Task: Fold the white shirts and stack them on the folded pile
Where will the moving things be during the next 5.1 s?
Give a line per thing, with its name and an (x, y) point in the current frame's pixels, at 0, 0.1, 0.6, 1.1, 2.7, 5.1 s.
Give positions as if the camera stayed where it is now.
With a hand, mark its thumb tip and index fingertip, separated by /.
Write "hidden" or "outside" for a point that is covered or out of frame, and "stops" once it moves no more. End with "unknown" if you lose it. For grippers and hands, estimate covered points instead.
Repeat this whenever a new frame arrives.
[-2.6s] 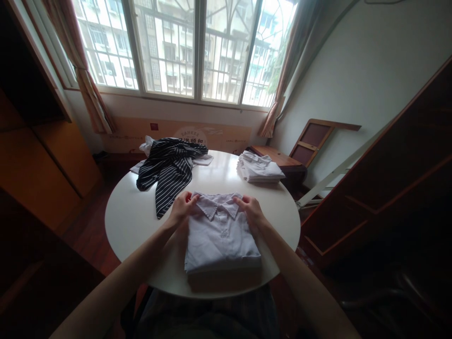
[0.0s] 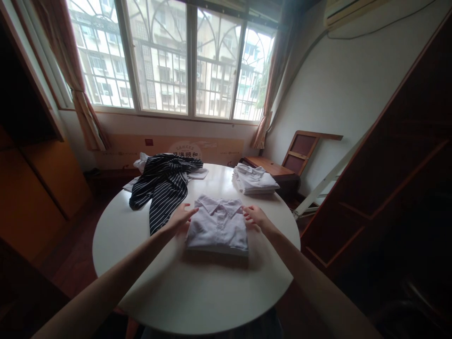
left hand: (199, 208)/(192, 207) (201, 201)/(194, 199) (199, 199)/(198, 196) (215, 200)/(213, 204) (205, 198)/(201, 196) (197, 205)/(202, 206)
right hand: (241, 207)/(246, 212) (238, 203)/(243, 209) (236, 202)/(240, 200) (224, 202)/(226, 203) (218, 206)/(215, 203) unknown

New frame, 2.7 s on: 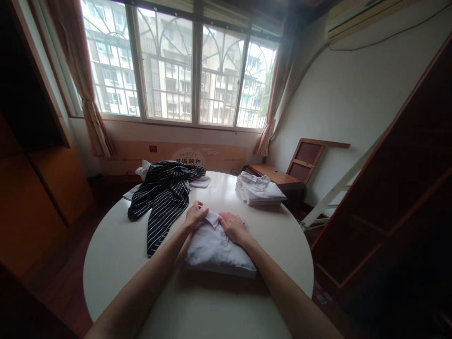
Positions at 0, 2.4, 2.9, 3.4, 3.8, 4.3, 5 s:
folded white collared shirt: (219, 245) hidden (261, 187) (263, 186) stops
black pinstriped garment: (163, 191) (163, 191) (163, 191) (163, 191) (163, 191) (184, 194) (191, 229)
left hand: (207, 209)/(202, 206) (198, 218)/(203, 218) (202, 218)/(206, 221) (203, 218)/(205, 220) (169, 216)/(172, 208) (221, 288)/(229, 290) (185, 227)/(197, 219)

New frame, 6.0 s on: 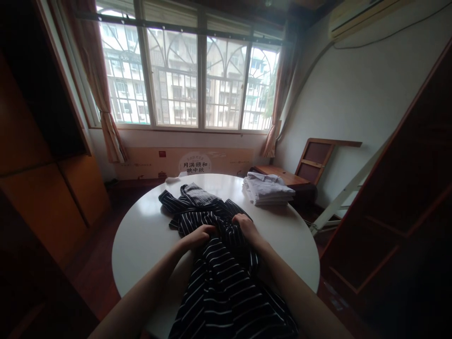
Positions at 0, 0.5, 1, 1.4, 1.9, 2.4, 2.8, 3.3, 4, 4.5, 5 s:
black pinstriped garment: (220, 250) (220, 250) (220, 250) (221, 250) (212, 241) (212, 250) (220, 242) (222, 241) (218, 245) stops
left hand: (207, 242)/(217, 240) (207, 243)/(218, 240) (207, 243)/(218, 240) (207, 242)/(218, 241) (189, 222)/(195, 220) (226, 250)/(229, 232) (214, 240)/(216, 220) (212, 234)/(212, 221) stops
right hand: (237, 225)/(232, 225) (238, 226)/(234, 225) (238, 226)/(235, 225) (238, 226)/(234, 225) (246, 224)/(244, 226) (236, 229)/(227, 220) (242, 234)/(243, 238) (248, 233)/(257, 243) stops

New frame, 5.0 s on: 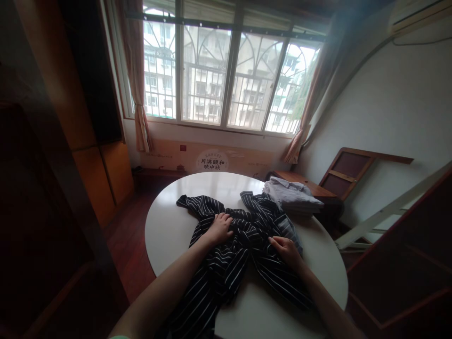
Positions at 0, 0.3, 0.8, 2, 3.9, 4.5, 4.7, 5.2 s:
left hand: (233, 232)/(234, 220) (233, 232)/(234, 220) (233, 232)/(235, 220) (233, 232)/(233, 220) (221, 230)/(222, 229) (212, 215)/(213, 221) (214, 220)/(216, 222) (210, 219)/(212, 222)
right hand: (268, 238)/(279, 250) (268, 238)/(280, 250) (269, 238)/(278, 250) (266, 238)/(272, 250) (308, 293)/(305, 296) (306, 240)/(298, 239) (310, 241)/(302, 240) (298, 244)/(291, 243)

